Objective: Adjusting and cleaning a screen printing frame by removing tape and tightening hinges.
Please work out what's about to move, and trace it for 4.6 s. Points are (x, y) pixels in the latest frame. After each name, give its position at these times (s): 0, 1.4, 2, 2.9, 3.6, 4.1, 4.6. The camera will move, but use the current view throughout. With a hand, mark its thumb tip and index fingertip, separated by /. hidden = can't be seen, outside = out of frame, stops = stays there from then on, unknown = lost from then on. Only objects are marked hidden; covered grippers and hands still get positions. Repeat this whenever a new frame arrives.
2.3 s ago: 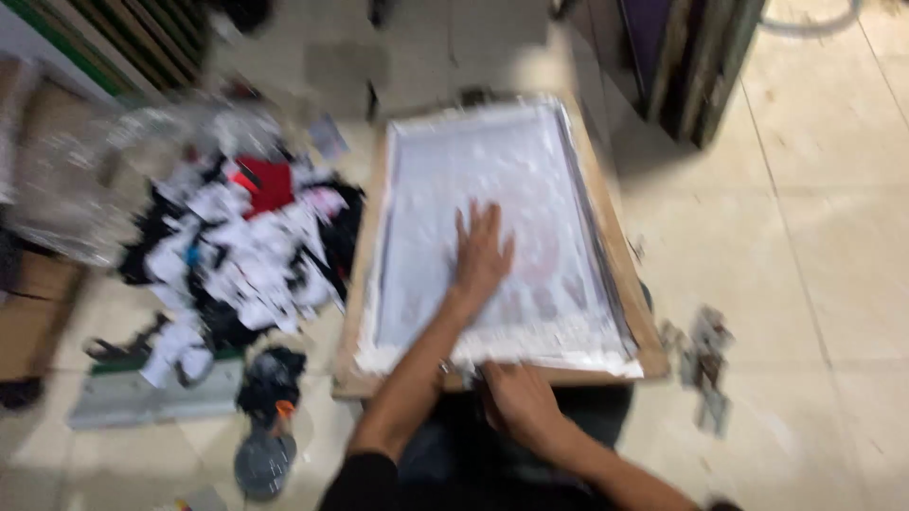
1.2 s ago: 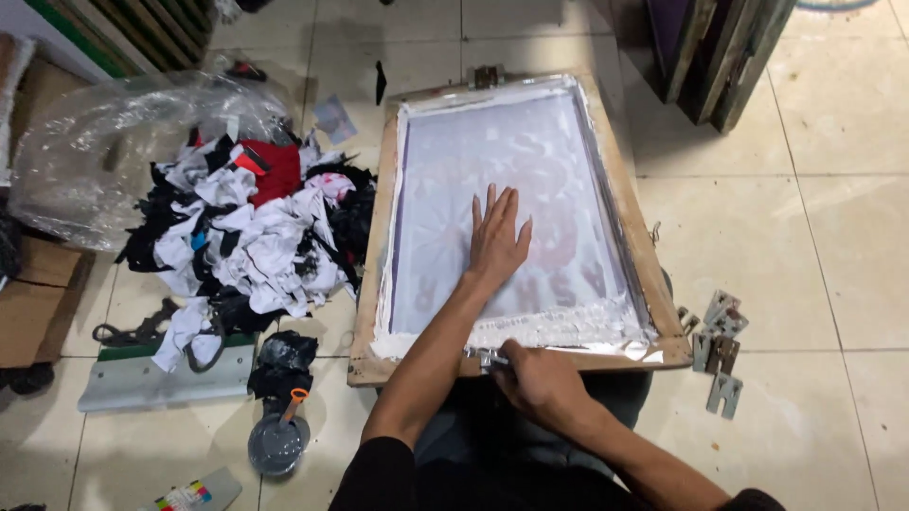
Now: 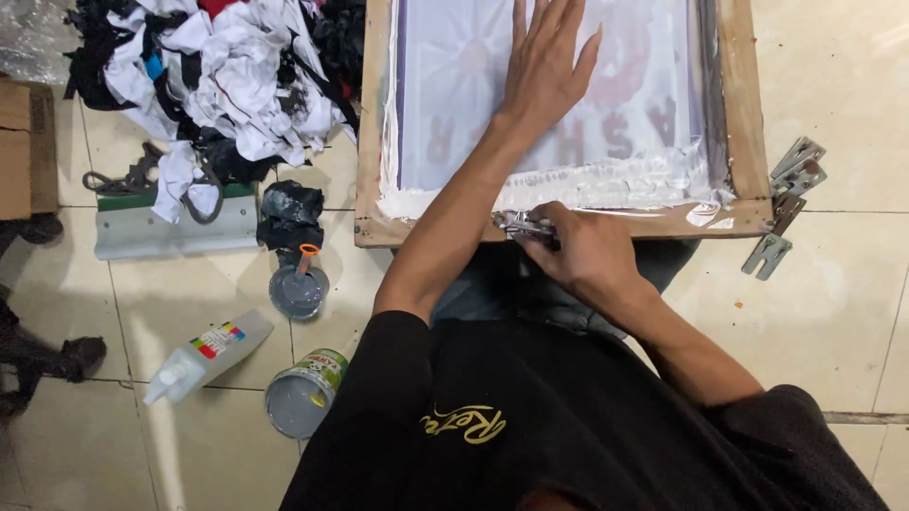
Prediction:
small metal wrench: (531, 227) (571, 226) (567, 227) (565, 225) (565, 224) (899, 232) (725, 241)
wooden screen printing frame: (561, 57) (570, 48) (571, 47) (559, 34) (548, 27) (558, 30) (561, 42)
right hand: (528, 237)/(545, 216) (548, 239)/(570, 221) (549, 234)/(572, 230) (553, 235)/(564, 223) (550, 235)/(565, 218) (882, 224)/(864, 200) (716, 243)/(722, 240)

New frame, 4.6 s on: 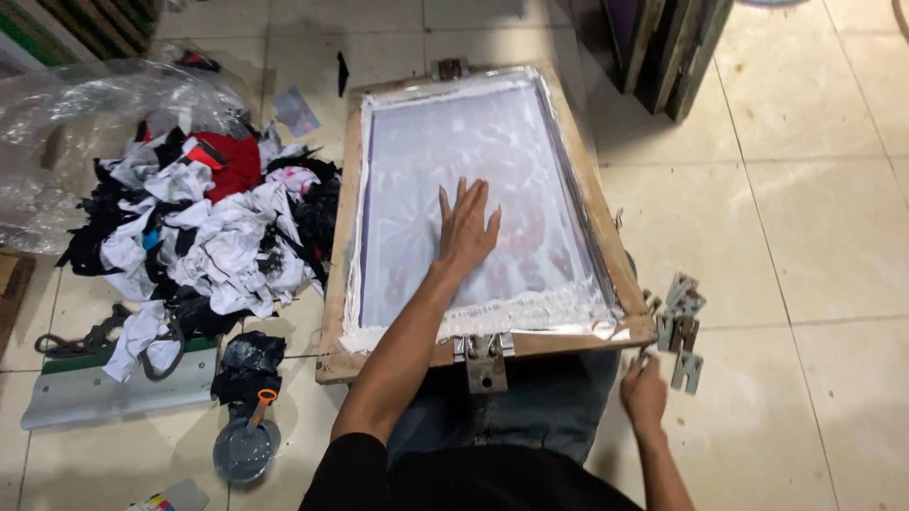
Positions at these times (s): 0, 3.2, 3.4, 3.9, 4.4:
wooden screen printing frame: (472, 216) (482, 229) stops
right hand: (635, 359)/(640, 358) (482, 358)/(459, 386) (495, 378)/(493, 407) (521, 353)/(520, 329) (534, 330)/(524, 324)

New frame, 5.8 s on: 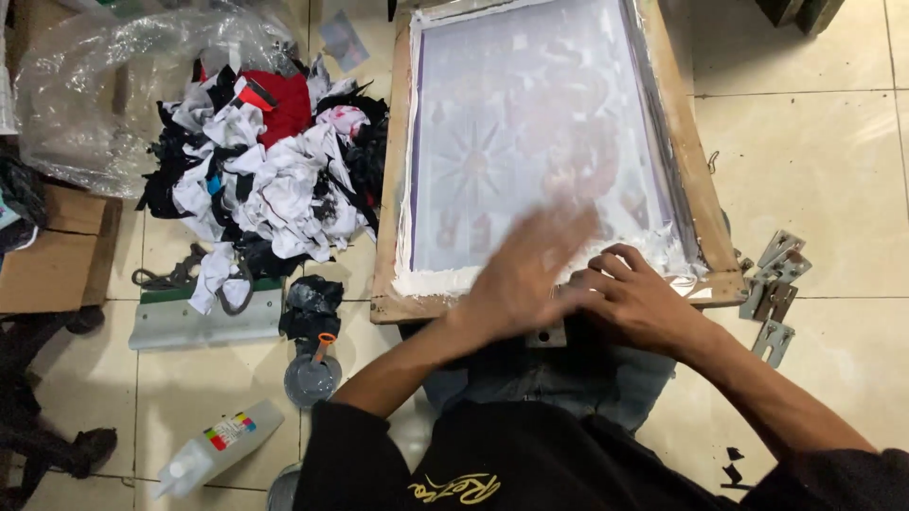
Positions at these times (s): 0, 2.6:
strip of clear tape: (650, 288) (623, 288)
wooden screen printing frame: (540, 145) (519, 176)
right hand: (586, 301)/(581, 298) (544, 311)/(535, 288)

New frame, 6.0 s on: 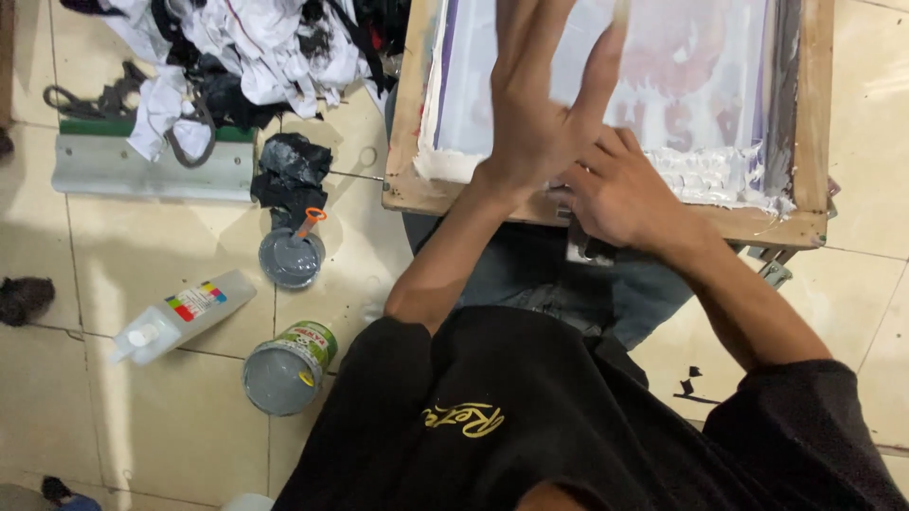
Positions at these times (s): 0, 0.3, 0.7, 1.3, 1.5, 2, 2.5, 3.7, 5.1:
strip of clear tape: (696, 210) (697, 204) (690, 203) (685, 206) (704, 200) (694, 204) (691, 203) (668, 202) (740, 155)
wooden screen printing frame: (614, 35) (624, 29) (639, 31) (639, 31) (652, 22) (643, 31) (646, 36) (639, 39) (655, 42)
right hand: (559, 188)/(566, 182) (566, 187)/(570, 186) (551, 184)/(558, 177) (552, 173)/(571, 155) (580, 183)/(593, 153) (646, 219)/(645, 202) (642, 190)/(647, 193) (600, 198)/(609, 193) (720, 102)/(735, 99)

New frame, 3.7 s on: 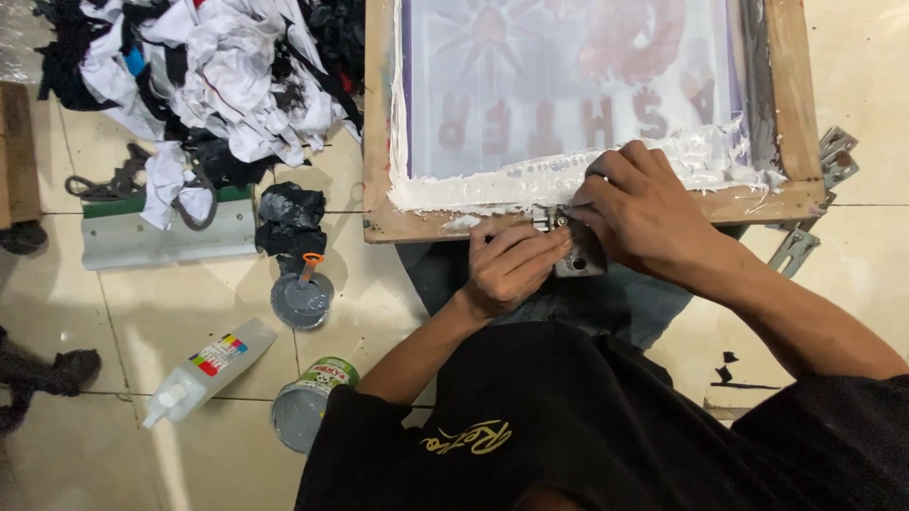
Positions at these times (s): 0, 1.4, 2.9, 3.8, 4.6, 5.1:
strip of clear tape: (646, 203) (706, 148) hidden hidden outside outside
wooden screen printing frame: (582, 50) (600, 49) (632, 22) stops
left hand: (561, 250)/(576, 247) (552, 256)/(571, 251) (528, 267)/(531, 235) outside outside outside
right hand: (578, 208)/(585, 202) (674, 99)/(691, 92) unknown

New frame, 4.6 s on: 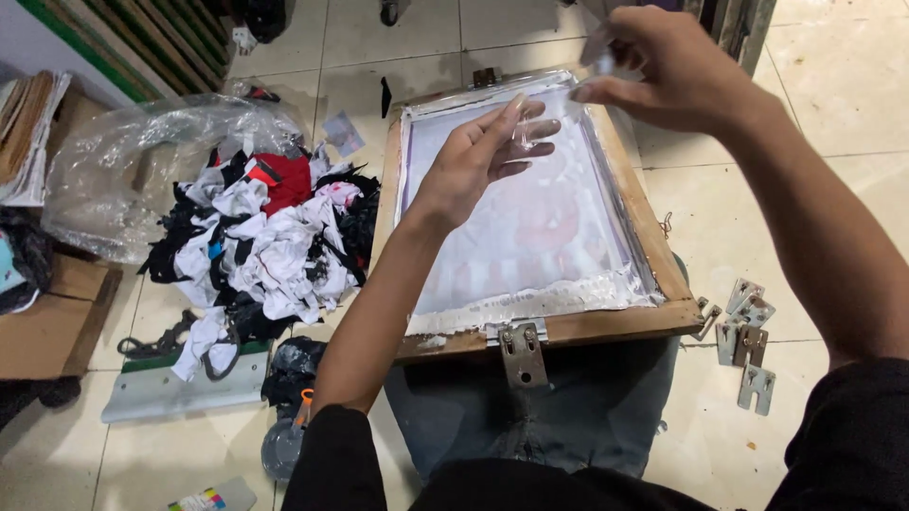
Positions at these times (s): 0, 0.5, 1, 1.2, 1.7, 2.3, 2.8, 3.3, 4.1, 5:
strip of clear tape: (575, 88) (549, 128) (557, 130) (552, 131) (549, 139) (554, 140) (508, 131) (535, 143) (544, 140) (554, 158)
left hand: (516, 107)/(546, 105) (509, 111)/(547, 117) (532, 141)/(548, 121) (530, 139)/(545, 122) (529, 145)/(533, 129) (535, 146)/(536, 140) (487, 131)/(488, 124) (509, 143)/(516, 133) (531, 151)/(521, 136) (544, 180)/(548, 146)
right hand: (581, 100)/(591, 65) (563, 108)/(563, 97) (560, 118)/(575, 104) (554, 120)/(572, 104) (542, 123)/(559, 75) (546, 125)/(560, 56) (644, 82)/(631, 66) (587, 139)/(561, 141) (562, 143)/(572, 133) (556, 170)/(564, 141)

